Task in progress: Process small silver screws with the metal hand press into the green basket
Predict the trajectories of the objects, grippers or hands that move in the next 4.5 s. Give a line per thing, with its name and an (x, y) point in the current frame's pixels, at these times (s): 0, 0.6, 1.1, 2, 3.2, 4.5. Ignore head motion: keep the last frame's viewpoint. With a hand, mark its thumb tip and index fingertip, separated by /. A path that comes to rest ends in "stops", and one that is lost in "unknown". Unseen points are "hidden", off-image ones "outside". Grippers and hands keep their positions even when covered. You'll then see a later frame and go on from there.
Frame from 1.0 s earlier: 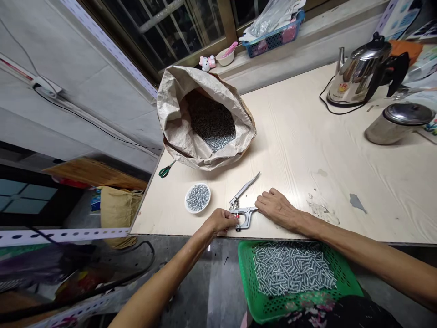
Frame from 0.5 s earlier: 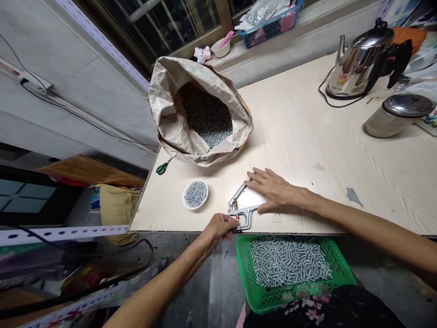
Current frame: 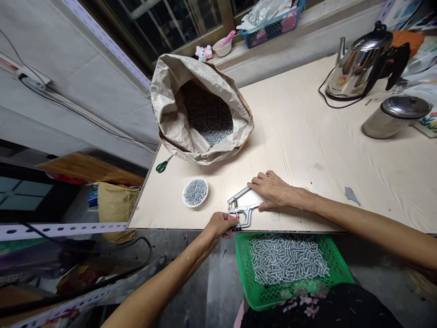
metal hand press: (246, 210) (252, 200) (250, 198) (239, 206) (238, 199) (238, 202)
left hand: (241, 220)/(235, 225) (255, 208)/(253, 192) (253, 205)/(255, 195) (230, 213)/(228, 219) (194, 199)/(196, 201) (231, 210)/(229, 214)
right hand: (259, 209)/(252, 190) (264, 207)/(258, 193) (260, 203)/(257, 190) (257, 206)/(259, 207) (254, 197)/(257, 200) (257, 194)/(260, 201)

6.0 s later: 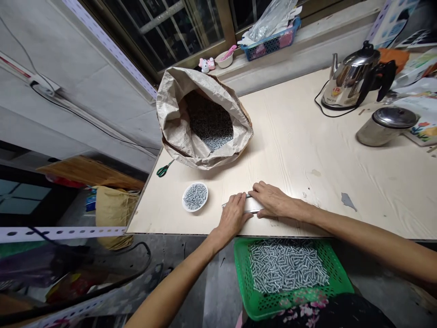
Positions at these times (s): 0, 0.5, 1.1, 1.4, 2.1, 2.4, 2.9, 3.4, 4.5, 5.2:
metal hand press: (246, 206) (246, 203) (236, 209) (235, 212) (234, 204) stops
small silver screw: hidden hidden hidden hidden hidden hidden hidden (218, 209) (226, 217) hidden
left hand: (251, 214)/(249, 197) (250, 208)/(249, 200) (249, 220)/(248, 212) (226, 217)/(222, 221) (215, 214)/(216, 211) (186, 201)/(188, 200) (185, 197)/(188, 199) (215, 206)/(216, 210) (227, 216)/(224, 223) (237, 211)/(235, 200)
right hand: (258, 214)/(253, 199) (255, 208)/(253, 197) (251, 187)/(251, 188) (251, 213)/(254, 212) (249, 201)/(252, 204) unknown

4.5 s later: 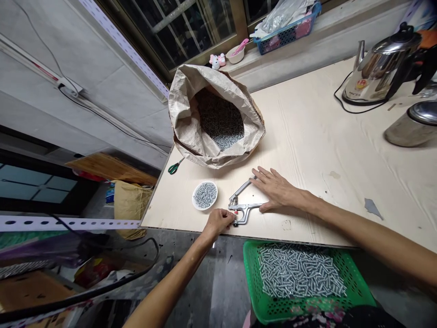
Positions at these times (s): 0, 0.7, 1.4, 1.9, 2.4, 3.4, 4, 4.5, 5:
metal hand press: (245, 207) (246, 204) (251, 199) (242, 207) (243, 208) (241, 207) (241, 206) (244, 207) (245, 211)
small silver screw: hidden hidden hidden hidden hidden hidden (232, 212) (234, 216) (236, 223)
left hand: (237, 215)/(234, 223) (247, 212)/(245, 200) (258, 205)/(257, 195) (233, 213)/(231, 218) (243, 225)/(242, 220) (203, 195)/(205, 194) (232, 210)/(231, 215) (239, 215)/(233, 221) (239, 221)/(232, 233)
right hand: (260, 211)/(250, 184) (260, 207)/(257, 194) (260, 205)/(259, 190) (263, 185)/(258, 186) (263, 185)/(258, 187) (263, 185)/(258, 187) (255, 209)/(256, 209) (257, 204)/(258, 208) (265, 217)/(251, 186)

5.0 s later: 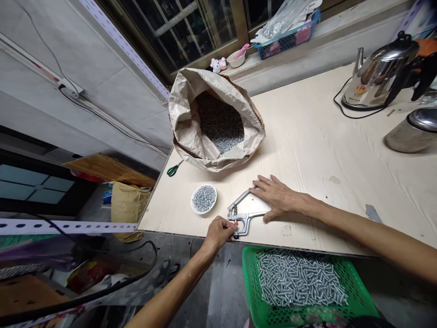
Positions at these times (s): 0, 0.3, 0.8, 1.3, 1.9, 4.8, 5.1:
metal hand press: (245, 215) (246, 217) (251, 212) (252, 215) (254, 212) hidden (245, 213)
left hand: (239, 225)/(232, 237) (239, 226)/(229, 238) (254, 223)/(250, 203) (256, 217)/(257, 215) (258, 217)/(258, 210) (224, 219)/(229, 221) (231, 231)/(236, 232)
right hand: (265, 221)/(251, 190) (264, 221)/(253, 192) (262, 217)/(258, 201) (261, 215)/(264, 214) (262, 215)/(260, 209) unknown

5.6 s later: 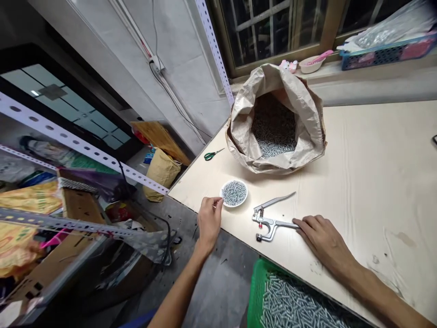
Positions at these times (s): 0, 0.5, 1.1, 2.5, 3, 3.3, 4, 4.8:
small silver screw: hidden hidden hidden (272, 218) (239, 214) (257, 223) (262, 228) (263, 236)
left hand: (223, 204)/(225, 204) (225, 196)/(224, 198) (225, 194)/(226, 195) (283, 223)/(273, 222) (243, 215)/(239, 211) (262, 224)/(257, 224) (268, 227)/(261, 230) (270, 239)/(259, 242)
right hand: (302, 230)/(295, 221) (300, 229)/(294, 222) (301, 228)/(294, 222) (277, 215)/(275, 220) (236, 190)/(234, 184) (283, 223)/(283, 219) (294, 225)/(291, 229) (291, 240)/(286, 205)

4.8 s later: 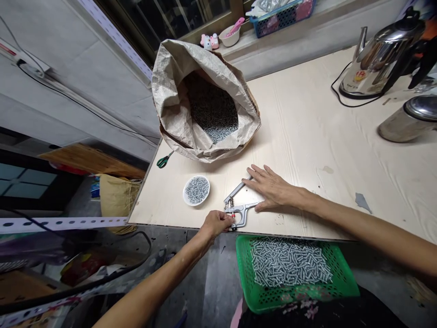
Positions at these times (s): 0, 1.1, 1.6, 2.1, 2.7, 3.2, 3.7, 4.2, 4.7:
metal hand press: (242, 207) (250, 200) (243, 204) (245, 200) (249, 193) (248, 193) (248, 195) (248, 194) (249, 200)
small silver screw: hidden hidden hidden hidden hidden hidden (234, 203) (240, 205) (242, 213)
left hand: (238, 219)/(231, 226) (255, 203)/(254, 196) (233, 197)/(232, 196) (227, 212)/(227, 217) (190, 193)/(190, 197) (194, 196)/(196, 197) (236, 204)/(233, 202) (242, 202)/(237, 207) (245, 214)/(239, 218)
right hand: (256, 211)/(244, 183) (260, 199)/(259, 195) (260, 204)/(253, 193) (257, 193)/(257, 197) (261, 189)/(261, 192) (261, 188)/(261, 191) (262, 188)/(261, 192) (262, 189)/(261, 193) (261, 192)/(262, 197)

